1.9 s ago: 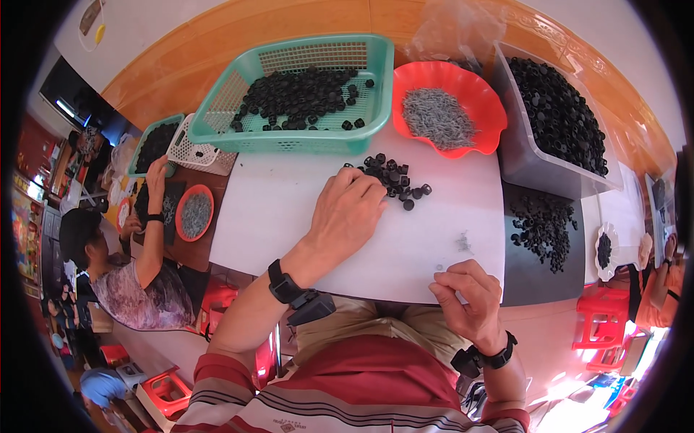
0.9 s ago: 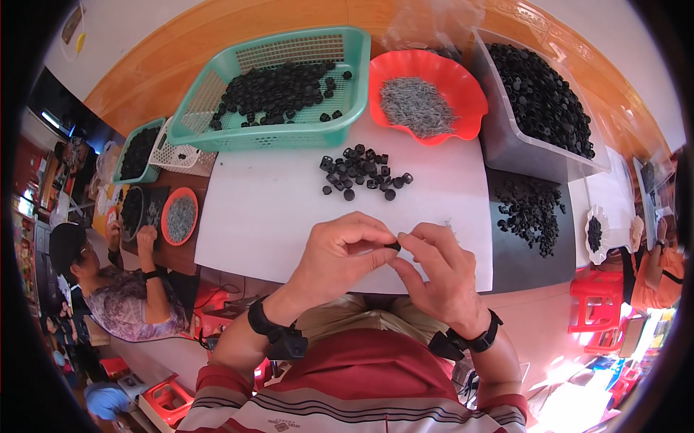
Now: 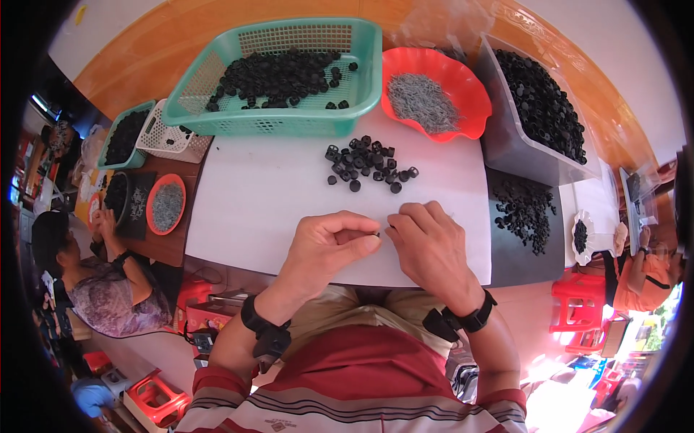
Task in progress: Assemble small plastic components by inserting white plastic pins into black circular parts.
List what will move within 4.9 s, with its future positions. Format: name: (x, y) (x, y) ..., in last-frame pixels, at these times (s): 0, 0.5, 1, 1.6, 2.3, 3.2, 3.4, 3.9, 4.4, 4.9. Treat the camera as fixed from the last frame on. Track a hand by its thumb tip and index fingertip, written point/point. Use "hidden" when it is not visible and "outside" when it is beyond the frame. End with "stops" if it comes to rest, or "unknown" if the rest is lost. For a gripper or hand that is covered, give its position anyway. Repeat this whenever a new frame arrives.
black round plastic base: (376, 233) (368, 237) (382, 243) (388, 248) (406, 251) (441, 254) (443, 253) (441, 250) (439, 246) (437, 242)
small gray-white plastic pin: hidden hidden hidden hidden hidden (446, 254) (446, 254) (451, 251) (456, 247) (461, 244)
left hand: (373, 244)/(375, 227) (367, 246)/(367, 232) (379, 252)/(378, 240) (385, 257)/(384, 245) (401, 258)/(407, 246) (436, 256)/(434, 252) (439, 256)/(437, 253) (440, 254)/(439, 251) (443, 243)/(447, 236) (439, 250)/(441, 236)
right hand: (398, 234)/(396, 221) (447, 222)/(447, 211) (461, 242)/(461, 232) (465, 239)/(465, 230) (455, 249)/(463, 246) (453, 261)/(458, 258) (451, 261)/(458, 256) (459, 252)/(464, 234) (468, 249)/(472, 238) (463, 252)/(469, 245)

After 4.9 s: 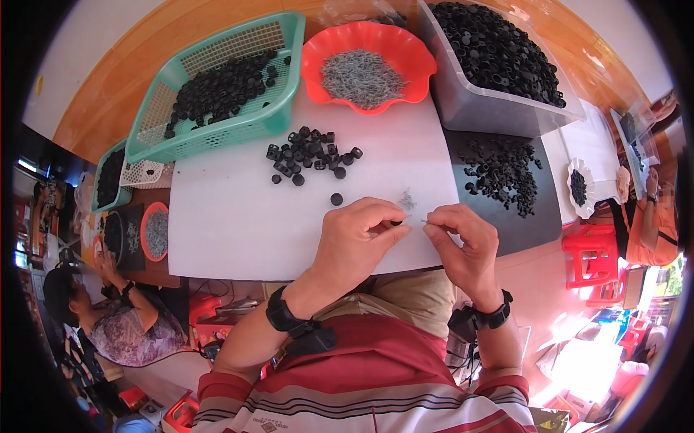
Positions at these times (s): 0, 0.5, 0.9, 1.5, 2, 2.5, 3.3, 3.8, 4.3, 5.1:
black round plastic base: (397, 223) (396, 228) (405, 235) (406, 241) (408, 244) (400, 243) (401, 240) (397, 240) (403, 236) (406, 232)
black round plastic cap: (336, 199) (336, 199) (336, 199) (336, 199) (336, 199) (336, 199) (336, 199) (336, 199) (337, 200) (347, 207)
small gray-white plastic pin: (424, 221) (409, 232) (409, 238) (409, 240) (411, 243) hidden hidden hidden (396, 231) (399, 226)
left hand: (401, 231)/(400, 215) (397, 238)/(399, 219) (399, 242)/(404, 225) (400, 245)/(404, 232) (401, 249)/(406, 234) (401, 252)/(399, 231) (389, 246)/(395, 231) (382, 241)/(390, 229) (343, 210)/(336, 189) (351, 215)/(349, 201)
right hand: (428, 229)/(432, 220) (412, 245)/(416, 236) (408, 250)/(412, 241) (409, 252)/(412, 241) (410, 253)/(415, 243) (411, 256)/(408, 240) (399, 250)/(405, 236) (391, 247)/(400, 229) (397, 244)/(406, 226) (400, 241)/(409, 222)

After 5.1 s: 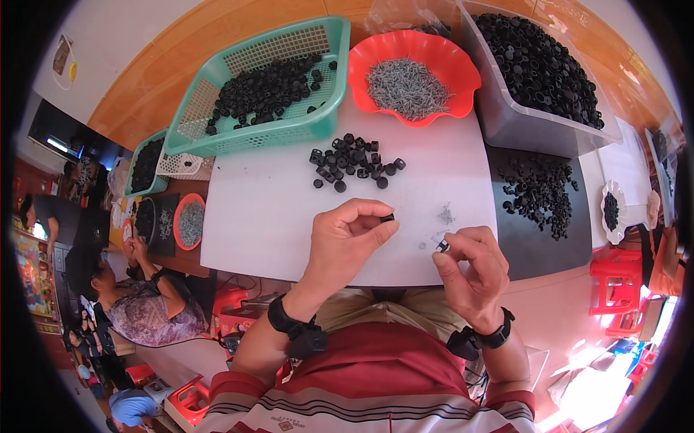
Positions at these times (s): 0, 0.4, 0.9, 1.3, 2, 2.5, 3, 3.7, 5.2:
black round plastic base: (442, 247) (432, 241) (412, 239) (408, 240) (411, 240) (413, 239) (415, 242) (422, 244) (411, 245)
black round plastic cap: (387, 218) (390, 220) (396, 227) (403, 233) (408, 235) (411, 235) (413, 240) (420, 242) (408, 243)
left hand: (390, 226)/(389, 211) (377, 217)/(387, 208) (381, 226)/(387, 217) (387, 233)/(392, 222) (393, 234)/(401, 226) (396, 236)/(408, 229) (399, 244)/(408, 233) (408, 250)/(416, 236) outside
right hand: (435, 255)/(447, 237) (425, 251)/(436, 232) (408, 249)/(415, 229) (407, 250)/(411, 230) (408, 250)/(414, 231) (412, 249)/(419, 232) (415, 251)/(422, 232) (420, 250)/(429, 239) (399, 253)/(411, 233)

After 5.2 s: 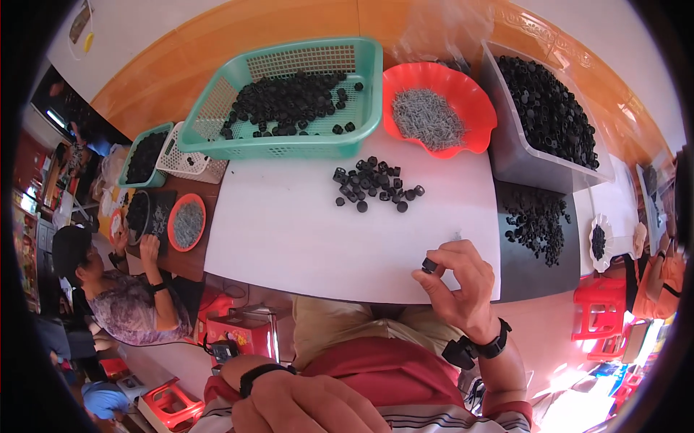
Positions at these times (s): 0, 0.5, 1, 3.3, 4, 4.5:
black round plastic base: (429, 266) (410, 288) (385, 235) hidden hidden hidden
black round plastic cap: (428, 264) (409, 285) (385, 233) hidden hidden hidden
black round plastic base: hidden hidden hidden (391, 245) (394, 254) (405, 260)
left hand: outside (389, 314)/(382, 285) (384, 246)/(381, 221) (383, 247)/(388, 230) (392, 263)/(399, 250) (403, 272)/(405, 255)
right hand: (416, 273)/(431, 256) (403, 290)/(410, 273) (417, 282)/(424, 258) (394, 256)/(391, 238) (470, 247)/(466, 238) (467, 267)/(451, 254)

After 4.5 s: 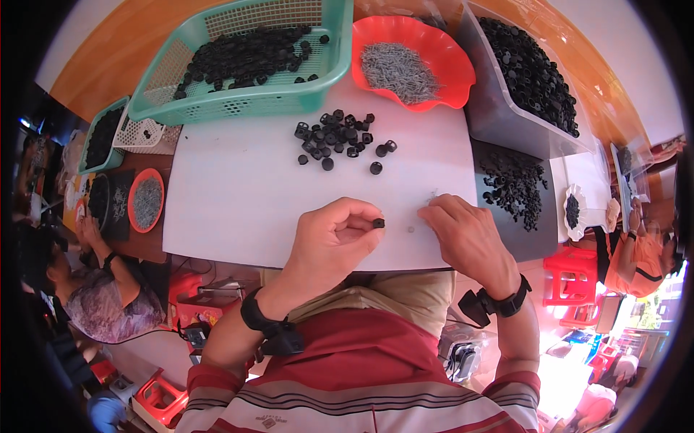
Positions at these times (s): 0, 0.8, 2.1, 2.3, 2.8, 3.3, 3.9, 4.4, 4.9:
black round plastic base: (377, 223) (396, 239) (406, 240) (406, 234) (405, 230) (432, 224) (440, 232) (436, 229) (420, 226)
black round plastic cap: (375, 168) (375, 168) (375, 168) (375, 168) (375, 168) (375, 168) (374, 180) (391, 202) (401, 214)
small gray-white plastic pin: hidden (402, 236) (405, 230) (406, 229) (404, 220) (426, 218) (434, 228) (430, 224) hidden
left hand: (377, 236)/(378, 217) (395, 248)/(392, 218) (396, 239)/(401, 221) (390, 234)/(402, 220) (391, 229)/(399, 217) (382, 190)/(378, 167) (375, 188)/(373, 172) (388, 205)/(390, 193) (387, 209)/(395, 203)
right hand: (444, 229)/(427, 215) (405, 240)/(403, 229) (400, 252)/(401, 224) (400, 247)/(407, 224) (402, 239)/(412, 222) (422, 230)/(438, 214) (430, 238)/(447, 223) (427, 236)/(443, 219) (413, 235)/(428, 215)

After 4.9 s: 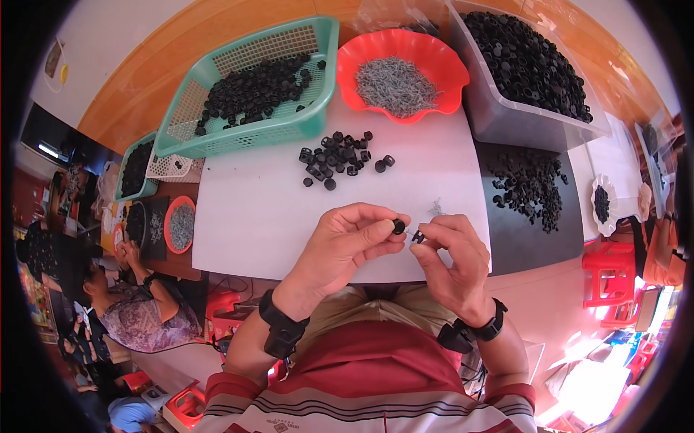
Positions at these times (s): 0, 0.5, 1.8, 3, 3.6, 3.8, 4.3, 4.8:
black round plastic base: (418, 237) (411, 238) (415, 244) (418, 245) (385, 223) (386, 225) (377, 213) hidden
black round plastic cap: (398, 226) (405, 233) (413, 241) (417, 242) (384, 222) (386, 224) (376, 212) hidden
left hand: (383, 223)/(393, 216) (391, 232)/(402, 222) (400, 243)/(410, 233) (410, 251)/(416, 237) (382, 232)/(384, 218) (383, 234)/(386, 221) (374, 222)/(376, 211) (300, 111)/(294, 96)
right hand: (412, 246)/(423, 226) (407, 248)/(415, 227) (413, 253)/(419, 236) (415, 254)/(423, 246) (449, 220)/(440, 206) (450, 220)/(438, 209) (448, 218)/(444, 217) (447, 219)/(439, 212)

